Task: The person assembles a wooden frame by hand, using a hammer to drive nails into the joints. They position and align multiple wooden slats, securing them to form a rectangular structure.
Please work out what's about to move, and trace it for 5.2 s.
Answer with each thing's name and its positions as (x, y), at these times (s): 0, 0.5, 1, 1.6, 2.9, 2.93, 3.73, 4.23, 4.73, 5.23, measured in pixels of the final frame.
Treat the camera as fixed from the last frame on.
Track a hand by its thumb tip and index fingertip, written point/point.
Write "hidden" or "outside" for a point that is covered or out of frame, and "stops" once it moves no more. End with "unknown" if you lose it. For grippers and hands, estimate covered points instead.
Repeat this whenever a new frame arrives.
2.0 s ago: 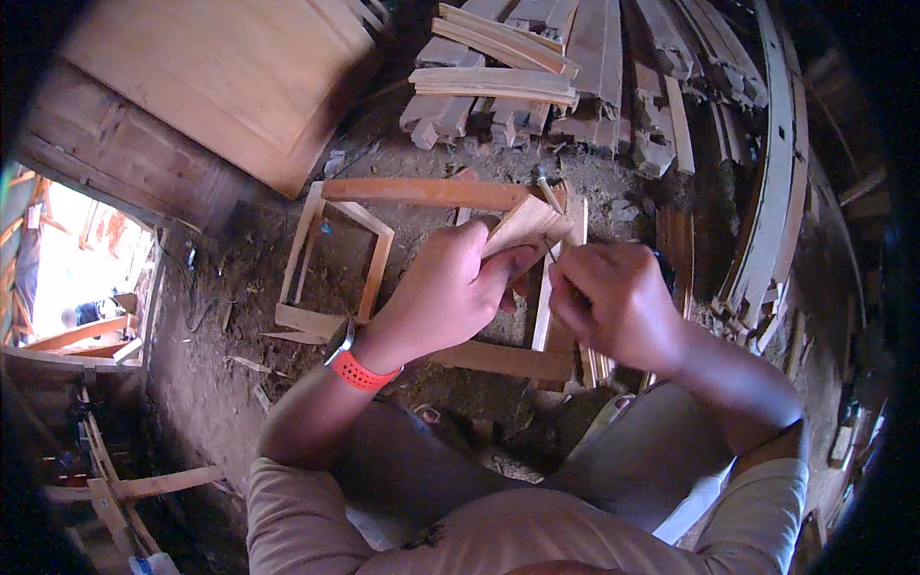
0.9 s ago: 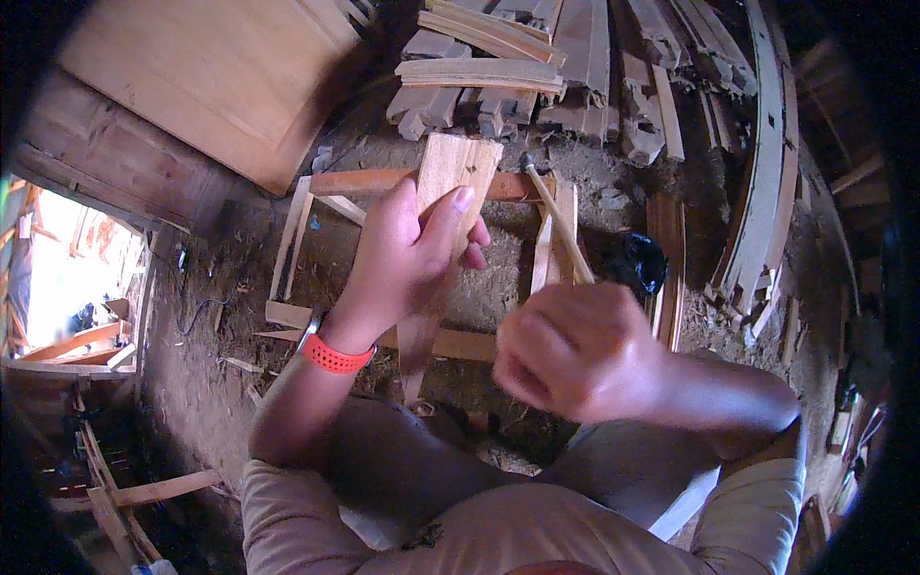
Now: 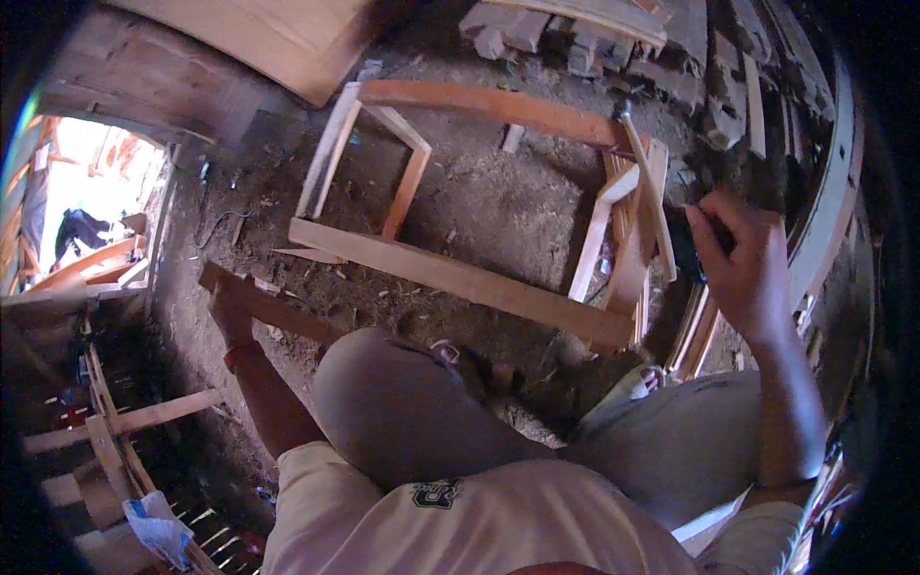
tapered wooden offcut: (276, 308) (346, 308) stops
metal nail: (639, 203) (619, 210) (603, 252) hidden hidden hidden hidden hidden hidden hidden
pale wooden slat: (457, 279) (457, 279) (457, 279) (433, 279) (473, 202) (478, 201) (513, 245) (435, 265) (462, 250) (455, 247)
left hand: (207, 266)/(215, 261) (289, 168)/(278, 134) (588, 250)/(581, 241) (253, 225)/(244, 229) (277, 167)/(275, 174) (278, 165)/(275, 172) (299, 189)/(293, 204) (267, 218)/(266, 224) (297, 205)/(295, 208) (290, 210)/(287, 212)
right hand: (697, 214)/(705, 218) (638, 230)/(648, 233) (621, 273)/(624, 255) (595, 344)/(601, 305) (632, 288)/(630, 249) (635, 284)/(632, 244) (632, 286)/(644, 311) (562, 306)/(577, 323) (576, 286)/(584, 264) (554, 276)/(554, 258)

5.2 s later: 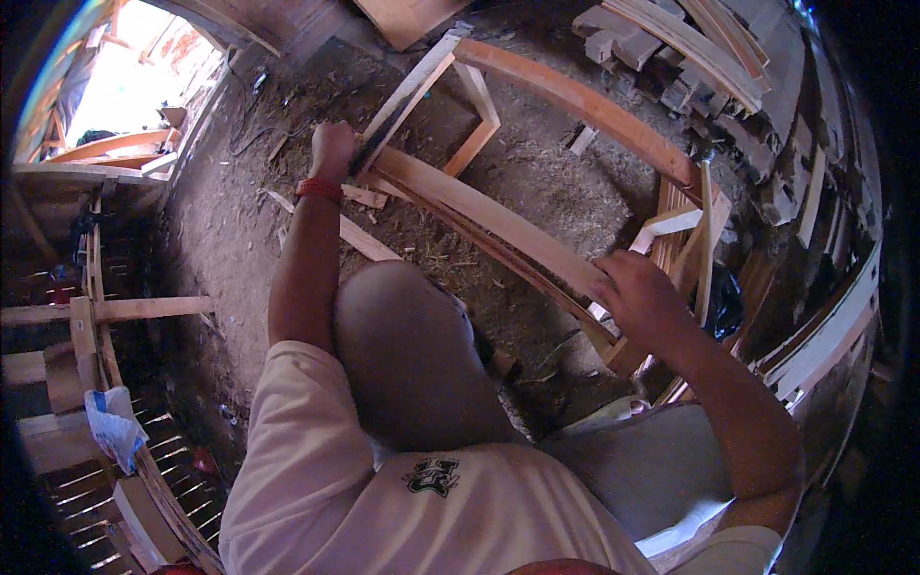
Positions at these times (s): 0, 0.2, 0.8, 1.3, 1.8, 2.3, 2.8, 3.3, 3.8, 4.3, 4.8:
left hand: (349, 136)/(345, 138) (357, 135)/(349, 136) (368, 126)/(363, 130) (368, 133)/(362, 135) (363, 127)/(359, 134) (364, 126)/(355, 135) (372, 124)/(365, 135) (372, 129)/(366, 138) (366, 124)/(366, 135) (358, 130)/(356, 137) (342, 133)/(342, 135)
right hand: (597, 286)/(601, 269) (597, 292)/(601, 276) (599, 313)/(615, 303) (602, 317)/(615, 310) (592, 321)/(613, 310) (591, 326)/(616, 306) (596, 329)/(619, 310) (596, 328)/(619, 307) (597, 342)/(618, 308) (595, 341)/(616, 305) (587, 336)/(607, 301)

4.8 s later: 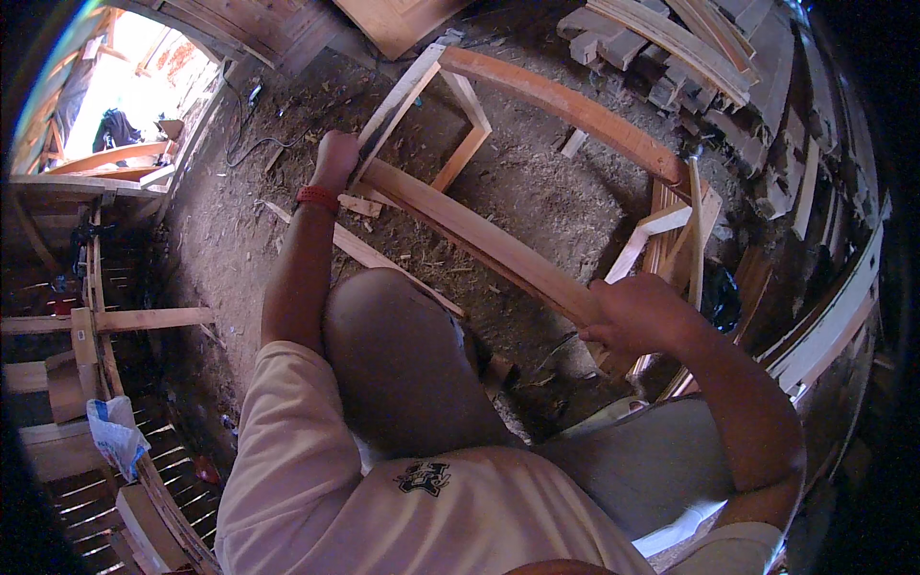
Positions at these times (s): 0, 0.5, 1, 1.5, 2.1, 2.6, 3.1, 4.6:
pale wooden slat: (496, 240) (520, 246) (510, 244) (502, 241) (514, 235) (521, 215) (564, 227) (498, 248)
left hand: (353, 143)/(353, 144) (386, 143)/(387, 146) (373, 143)/(376, 147) (362, 147)/(361, 149) (375, 140)/(365, 146) (376, 129)/(371, 141) (372, 124)/(376, 140) (362, 108)/(364, 115)
right hand: (588, 340)/(608, 307) (601, 344)/(624, 315) (596, 343)/(617, 311) (592, 331)/(613, 310) (598, 300)/(612, 295) (593, 259)/(606, 256) (674, 323)/(664, 293) (599, 354)/(608, 309)

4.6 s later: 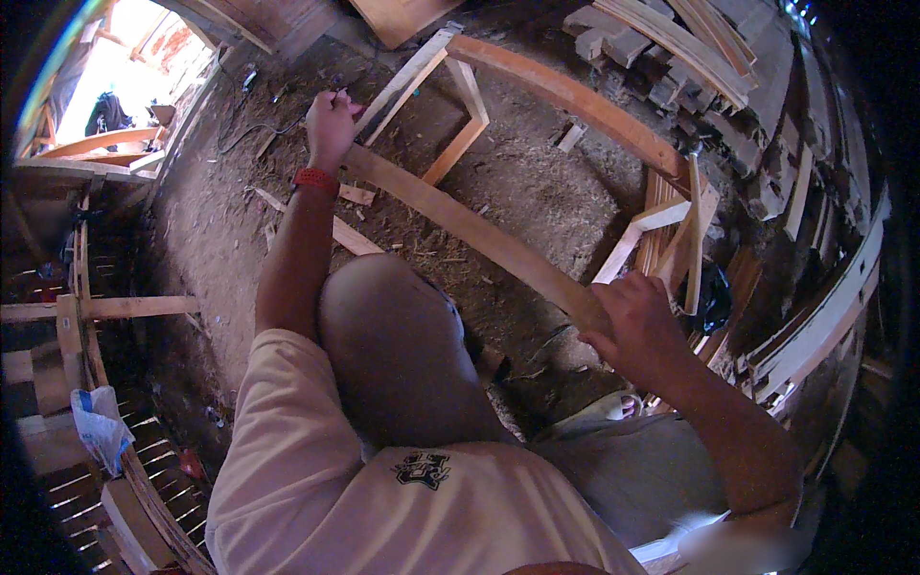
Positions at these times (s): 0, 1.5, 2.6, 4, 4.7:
pale wooden slat: (482, 234) (499, 254) (524, 222) (520, 204) (500, 201)
rectangular wooden frame: (575, 95) (586, 106) (585, 73) (561, 64) (561, 64)
wooden-handled hammer: (696, 226) (722, 186) (637, 235) (680, 204) (672, 192)
left hand: (341, 93)/(342, 100) (357, 101)/(350, 106) (340, 96)/(338, 108) (345, 115)/(337, 123) (315, 109)/(309, 111)
right hand: (590, 341)/(597, 296) (688, 220)/(699, 215) (640, 305)/(667, 269) (660, 276)/(680, 236) (650, 276)/(675, 225)

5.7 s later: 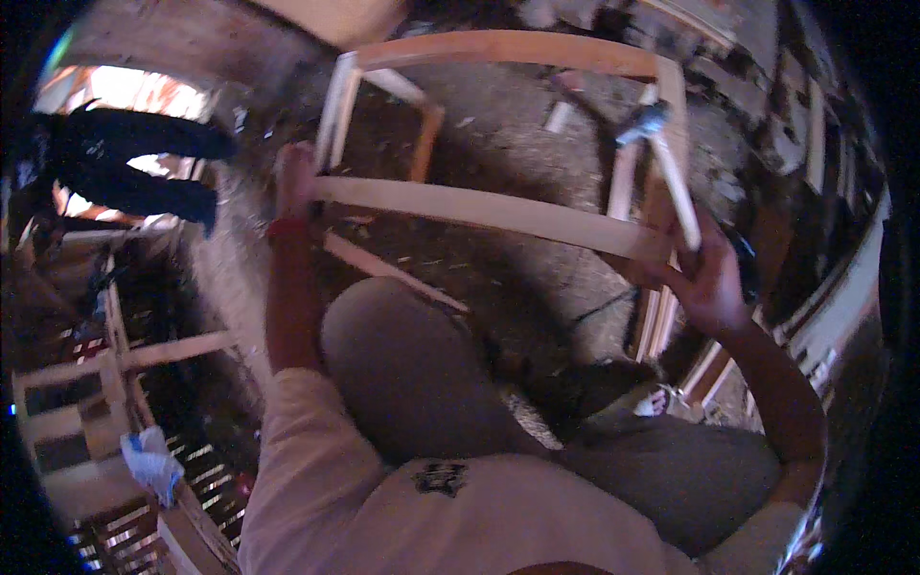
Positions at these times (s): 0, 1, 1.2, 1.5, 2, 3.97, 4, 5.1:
pale wooden slat: (492, 208) (498, 195) (490, 180) (502, 143) (518, 81) (520, 72) stops
wooden-handled hammer: (670, 175) (692, 173) (683, 175) (705, 115) (703, 65) (753, 135) (754, 144) (713, 158)
left hand: (305, 150)/(302, 154) (313, 148)/(307, 156) (298, 141)/(294, 147) (303, 120)/(296, 127) (321, 80)/(325, 83) (315, 74)/(323, 77) (318, 71)/(324, 74) (324, 74)/(329, 75)
right hand: (649, 270)/(669, 207) (666, 265)/(685, 219) (668, 249)/(685, 209) (680, 197)/(695, 162) (679, 135)/(696, 111) (745, 176)/(730, 192) (747, 182)/(731, 198) (705, 193)/(701, 204)

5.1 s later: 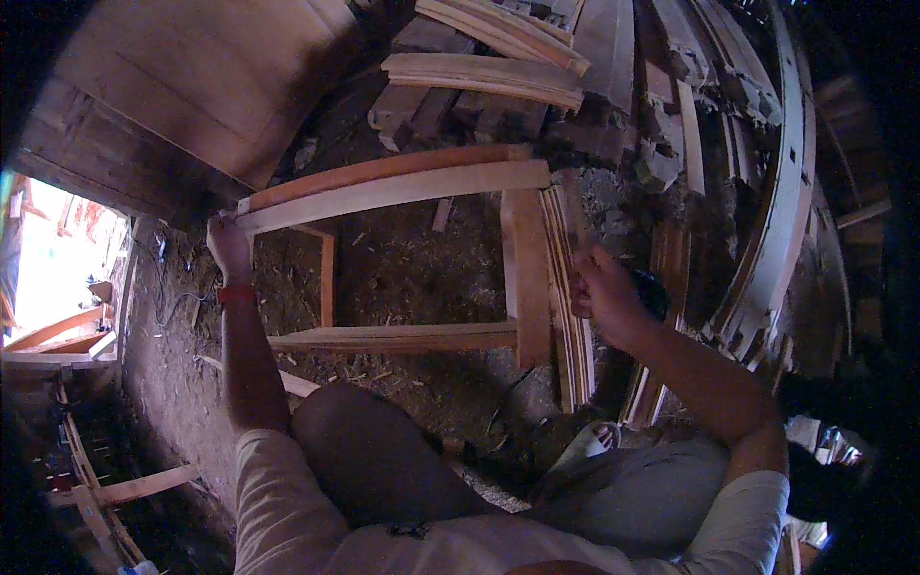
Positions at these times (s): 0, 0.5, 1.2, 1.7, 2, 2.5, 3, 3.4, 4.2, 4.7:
pale wooden slat: (391, 190) (377, 218) (377, 218) (377, 218) (377, 218) (377, 218) (377, 218) (377, 218) (385, 237) (381, 242)
rectangular wooden frame: (382, 168) (382, 168) (382, 168) (382, 168) (382, 168) (382, 168) (382, 168) (382, 168) (378, 218) (375, 223)
wooden-handled hammer: (576, 216) (611, 191) (562, 180) (580, 163) (267, 141) (162, 293) (215, 288) (193, 290) (524, 131) (506, 135)
left hand: (224, 215)/(229, 214) (231, 252)/(227, 247) (253, 357)/(257, 361) (274, 398)/(285, 404) (283, 388)/(291, 395) (279, 387)/(285, 393) (280, 387)/(285, 392) (278, 389)/(286, 392) (236, 345)/(234, 339) (257, 318)/(251, 315)
right hand: (576, 252)/(576, 261) (584, 250)/(600, 254) (530, 256)/(555, 234) (574, 224)/(587, 211) (322, 139)/(313, 105) (180, 284)/(177, 283) (179, 276)/(180, 272) (182, 279)/(182, 264) (511, 181)/(551, 165) (500, 186)/(539, 189)

